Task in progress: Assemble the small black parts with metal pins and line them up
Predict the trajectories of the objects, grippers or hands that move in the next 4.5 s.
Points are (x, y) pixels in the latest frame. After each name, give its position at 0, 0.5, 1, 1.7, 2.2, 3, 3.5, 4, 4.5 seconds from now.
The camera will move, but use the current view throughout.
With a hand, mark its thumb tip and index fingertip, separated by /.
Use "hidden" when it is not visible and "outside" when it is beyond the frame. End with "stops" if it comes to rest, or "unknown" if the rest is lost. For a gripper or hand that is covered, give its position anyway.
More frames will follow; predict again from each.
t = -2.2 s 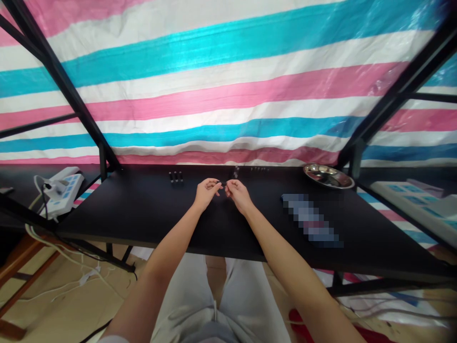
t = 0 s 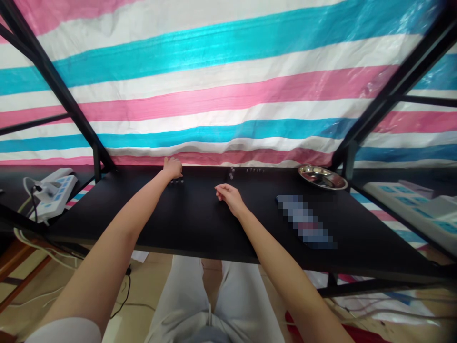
small translucent cap: hidden hidden hidden hidden hidden (223, 175) (217, 179) (214, 182) (212, 187)
left hand: (182, 176)/(180, 174) (183, 177)/(182, 174) (214, 187)/(222, 173) (223, 178)/(223, 178) (202, 183)/(201, 183) (202, 184)/(201, 185) (201, 183)/(201, 184) (209, 184)/(207, 185) (213, 188)/(210, 186)
right hand: (216, 187)/(217, 190) (216, 187)/(216, 190) (222, 185)/(221, 184) (229, 189)/(230, 181) (224, 184)/(229, 177) (221, 185)/(220, 181) (223, 178)/(223, 179) (216, 180)/(217, 181) (212, 184)/(212, 187)

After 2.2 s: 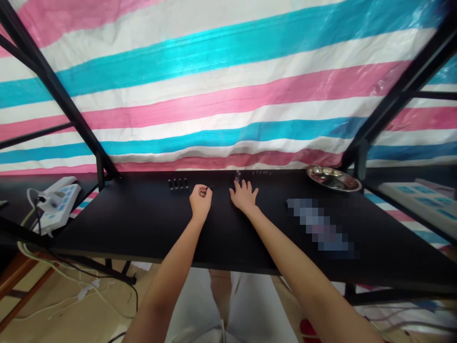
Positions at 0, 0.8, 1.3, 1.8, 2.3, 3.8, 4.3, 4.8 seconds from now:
small black part with metal pin: (206, 189) (207, 190) (211, 188) (215, 189) (215, 192) hidden hidden hidden
small translucent cap: hidden (229, 179) (223, 184) (221, 187) (219, 192) hidden hidden hidden
left hand: (209, 189)/(208, 189) (209, 190)/(208, 191) (208, 189)/(207, 190) (216, 190)/(214, 190) (221, 194)/(217, 192) (197, 177)/(195, 177) (194, 180)/(192, 179) (193, 181)/(191, 180)
right hand: (231, 188)/(235, 181) (228, 190)/(226, 186) (231, 183)/(230, 184) (224, 185)/(224, 187) (220, 190)/(219, 192) (223, 188)/(221, 188) stops

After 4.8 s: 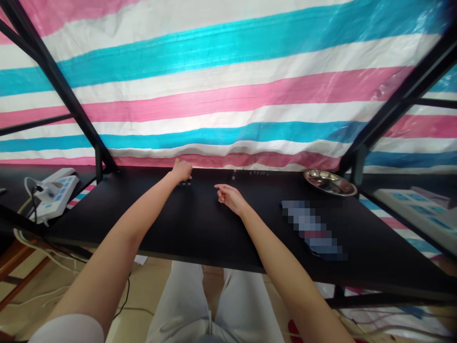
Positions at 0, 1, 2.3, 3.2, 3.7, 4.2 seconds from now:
small translucent cap: (233, 174) (233, 174) (233, 174) (223, 186) (222, 187) (219, 190)
left hand: (190, 178)/(188, 177) (225, 183)/(231, 170) (210, 192)/(209, 189) (209, 191)/(209, 188) (212, 189)/(210, 187) (215, 191)/(212, 190)
right hand: (218, 187)/(216, 187) (229, 188)/(231, 181) (223, 192)/(227, 185) (231, 184)/(231, 185) (227, 184)/(228, 186) (221, 189)/(222, 190)

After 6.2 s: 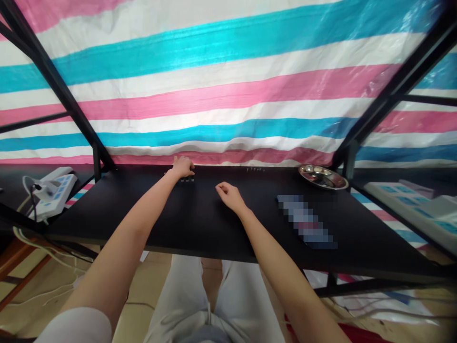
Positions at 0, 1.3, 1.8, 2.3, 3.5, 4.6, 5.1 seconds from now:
small black part with metal pin: hidden (192, 179) (192, 179) hidden (197, 191) (212, 191) (217, 163)
small translucent cap: hidden (192, 174) (192, 174) hidden (200, 194) (219, 191) (231, 162)

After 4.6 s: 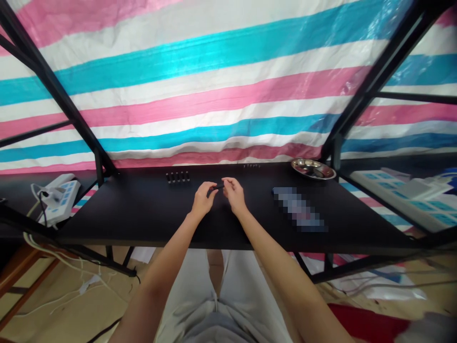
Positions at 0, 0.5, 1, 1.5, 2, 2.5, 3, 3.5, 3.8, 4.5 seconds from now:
small black part with metal pin: (214, 188) (218, 159) (214, 156) (215, 155) (212, 156) (211, 157) (214, 163) (207, 166) (199, 167) (210, 175)
small translucent cap: (220, 187) (231, 158) (227, 154) (224, 153) (223, 154) (230, 153) (231, 162) (214, 170) (219, 170) (218, 168)
left hand: (216, 190)/(217, 186) (224, 163)/(222, 158) (216, 158)/(217, 159) (213, 148)/(213, 167) (210, 152)/(213, 160) (208, 155)/(208, 162) (214, 163)/(208, 165) (204, 164)/(200, 169) (197, 166)/(193, 171) (215, 174)/(214, 172)
right hand: (224, 181)/(222, 181) (241, 148)/(238, 148) (239, 146)/(235, 147) (232, 146)/(231, 147) (234, 151)/(233, 148) (241, 151)/(239, 150) (239, 159)/(235, 161) (217, 175)/(215, 177) (225, 176)/(224, 179) (215, 179)/(215, 181)

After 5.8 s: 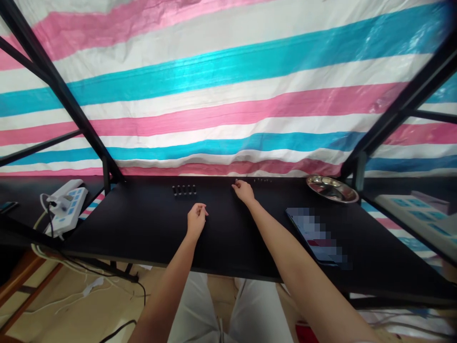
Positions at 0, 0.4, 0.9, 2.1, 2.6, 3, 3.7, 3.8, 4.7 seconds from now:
small black part with metal pin: (195, 191) (195, 191) (195, 191) (209, 191) (218, 193) (216, 195) (212, 195) (210, 195) (215, 197)
small translucent cap: (194, 186) (194, 186) (194, 186) (216, 193) (225, 193) (223, 195) (221, 197) (224, 195) (219, 192)
left hand: (205, 207)/(206, 207) (205, 208)/(207, 208) (204, 207)/(206, 207) (212, 188)/(211, 189) (221, 196)/(219, 193) (217, 194)/(215, 197) (210, 190)/(210, 206) (206, 190)/(206, 206) (218, 195)/(218, 194)
right hand: (233, 185)/(233, 185) (236, 187)/(234, 186) (241, 191)/(238, 185) (238, 199)/(235, 197) (231, 188)/(228, 186) (228, 190)/(226, 186) (229, 191)/(225, 189) (233, 190)/(229, 188) (220, 203)/(218, 200)

